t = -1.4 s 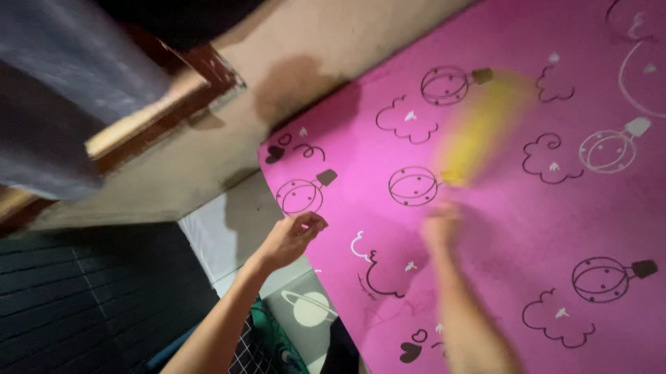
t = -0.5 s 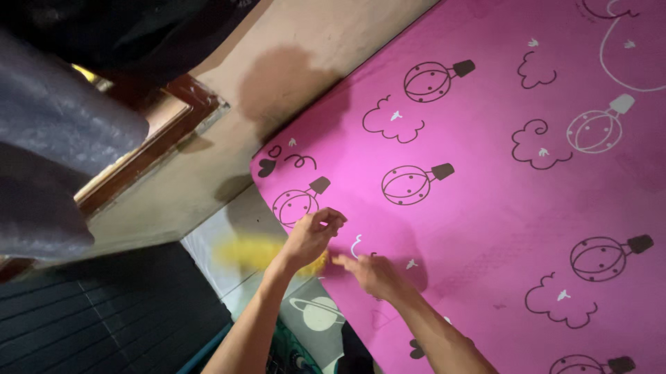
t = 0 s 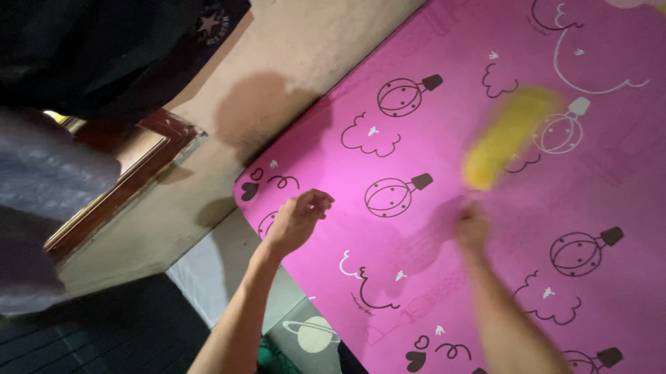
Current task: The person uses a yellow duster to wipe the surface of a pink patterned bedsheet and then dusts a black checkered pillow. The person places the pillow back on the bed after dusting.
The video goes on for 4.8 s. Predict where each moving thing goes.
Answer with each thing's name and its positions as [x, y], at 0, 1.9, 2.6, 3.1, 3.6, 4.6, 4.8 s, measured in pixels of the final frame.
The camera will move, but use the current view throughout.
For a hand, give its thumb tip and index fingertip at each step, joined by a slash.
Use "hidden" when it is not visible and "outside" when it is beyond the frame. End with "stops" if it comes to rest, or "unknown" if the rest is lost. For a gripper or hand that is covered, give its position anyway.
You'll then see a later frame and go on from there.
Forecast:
yellow duster: [506, 139] [495, 206] [620, 290] [415, 332] outside outside outside
left hand: [326, 205]/[332, 201] [407, 341]/[403, 324] outside/[379, 366] outside outside outside outside
right hand: [462, 208]/[462, 205] [539, 300]/[532, 290] outside/[553, 368] outside outside outside outside

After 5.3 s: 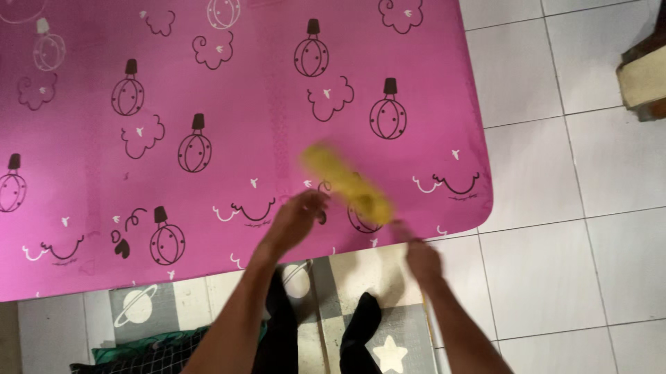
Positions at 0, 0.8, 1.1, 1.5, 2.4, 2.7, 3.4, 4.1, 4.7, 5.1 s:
yellow duster: [349, 186] [308, 201] [435, 116] [239, 167] [99, 299] [310, 70] [388, 65] [447, 53] [304, 266] [284, 162]
left hand: [320, 202]/[330, 204] [275, 221]/[279, 218] [255, 225]/[260, 225] [206, 234]/[213, 232] [124, 272]/[137, 270] [144, 270]/[157, 268] [252, 183]/[257, 184] [304, 217]/[308, 215] [279, 267]/[280, 261] [293, 297]/[296, 293]
right hand: [411, 253]/[408, 239] [381, 242]/[372, 233] [397, 190]/[400, 188] [307, 198]/[307, 194] [194, 247]/[197, 249] [278, 124]/[282, 125] [412, 115]/[411, 102] [469, 113]/[466, 106] [357, 234]/[365, 235] [346, 202]/[342, 202]

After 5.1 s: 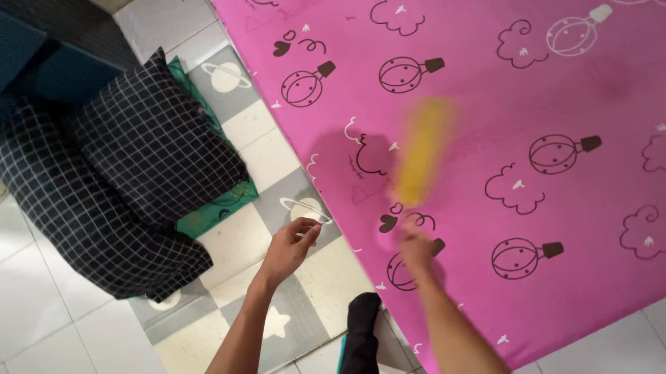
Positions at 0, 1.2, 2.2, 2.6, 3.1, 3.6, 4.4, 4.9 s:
yellow duster: [421, 155] outside [462, 281] outside outside [523, 203] [436, 277] [662, 14]
left hand: [318, 226]/[318, 226] [484, 358]/[467, 345] [539, 353]/[521, 335] [598, 247]/[580, 242] [612, 216]/[597, 220] [585, 212]/[575, 218] [529, 200]/[515, 206] [494, 224]/[476, 221]
right hand: [409, 231]/[406, 226] outside [562, 287]/[547, 285] outside outside [643, 209]/[620, 208] [525, 225]/[496, 233] [599, 89]/[589, 86]

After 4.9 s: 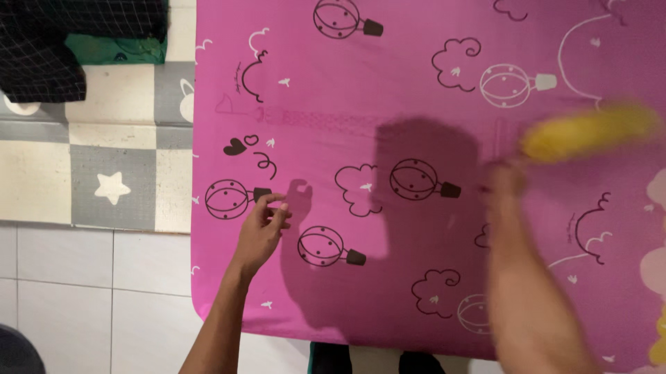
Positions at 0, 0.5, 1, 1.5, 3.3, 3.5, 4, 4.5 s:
yellow duster: [585, 134] [310, 185] outside outside [519, 113] [511, 144] [625, 123] outside
left hand: [287, 205]/[286, 197] [317, 195]/[316, 187] [460, 198]/[452, 191] [530, 200]/[525, 193] [510, 160]/[498, 157] [539, 145]/[524, 146] [657, 150]/[637, 153] outside
right hand: [498, 169]/[494, 162] [387, 228]/[375, 213] [569, 257]/[572, 253] [664, 352]/[659, 336] [581, 186]/[566, 178] [583, 212]/[566, 212] [652, 210]/[645, 211] outside

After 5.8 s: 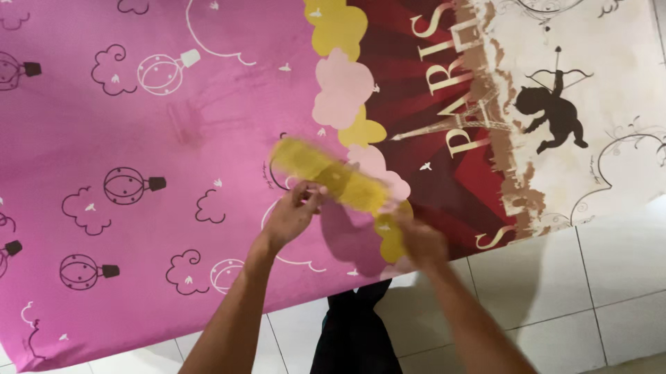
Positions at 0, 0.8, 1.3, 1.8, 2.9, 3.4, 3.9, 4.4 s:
yellow duster: [333, 177] [229, 198] [594, 155] [624, 223] [426, 178] [473, 185] [237, 264] outside
left hand: [320, 190]/[321, 192] [273, 198]/[277, 195] [311, 199]/[309, 190] [413, 184]/[405, 173] [395, 265]/[387, 251] [266, 368]/[268, 351] outside outside
right hand: [412, 232]/[408, 226] [314, 216]/[310, 207] [527, 200]/[533, 187] [563, 292]/[577, 282] [445, 263]/[441, 255] [423, 224]/[420, 232] [316, 288]/[316, 283] [264, 369]/[269, 363]

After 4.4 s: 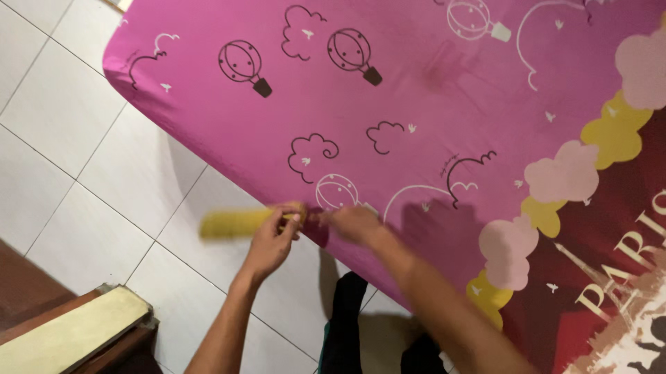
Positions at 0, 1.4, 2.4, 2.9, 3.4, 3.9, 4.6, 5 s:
yellow duster: [246, 222] outside [487, 295] [522, 357] [651, 336] outside outside outside
left hand: [297, 217]/[299, 212] [534, 254]/[517, 243] outside outside outside outside outside outside
right hand: [334, 222]/[333, 223] [653, 285]/[649, 277] [577, 308]/[570, 300] [626, 369]/[614, 361] outside outside outside outside

